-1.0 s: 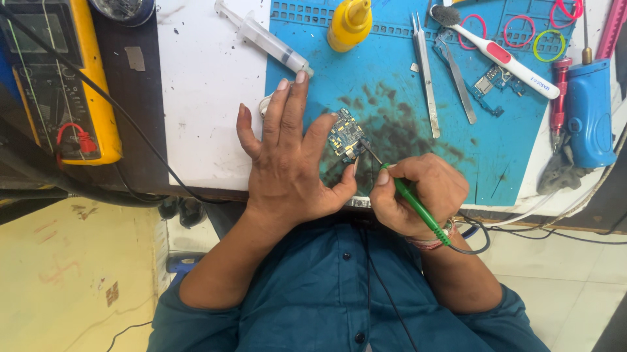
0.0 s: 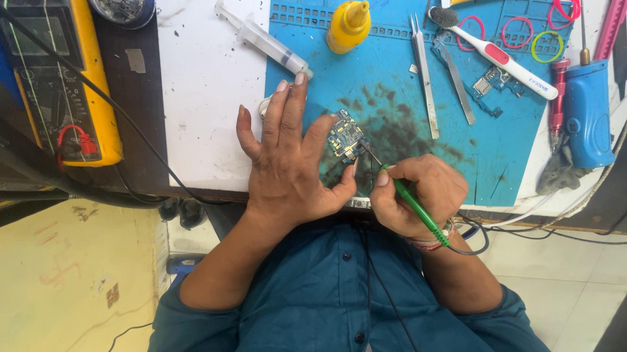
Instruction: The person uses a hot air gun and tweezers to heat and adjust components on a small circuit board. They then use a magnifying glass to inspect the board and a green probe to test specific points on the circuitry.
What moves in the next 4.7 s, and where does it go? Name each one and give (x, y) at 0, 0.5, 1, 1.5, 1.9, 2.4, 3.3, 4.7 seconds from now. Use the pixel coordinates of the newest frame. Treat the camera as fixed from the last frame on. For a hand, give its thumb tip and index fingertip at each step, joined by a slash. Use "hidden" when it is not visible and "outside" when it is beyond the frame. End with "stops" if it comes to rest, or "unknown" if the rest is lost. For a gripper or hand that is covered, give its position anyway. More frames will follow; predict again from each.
green soldering iron: (408, 195) (407, 194) (407, 195) (407, 195) (407, 194) (406, 195) (406, 195) (493, 202)
right hand: (383, 171)/(397, 173) (383, 170)/(396, 173) (383, 169)/(396, 173) (382, 169)/(396, 172) (383, 170)/(395, 172) (381, 170)/(394, 172) (382, 170)/(394, 173) (466, 166)/(472, 172)

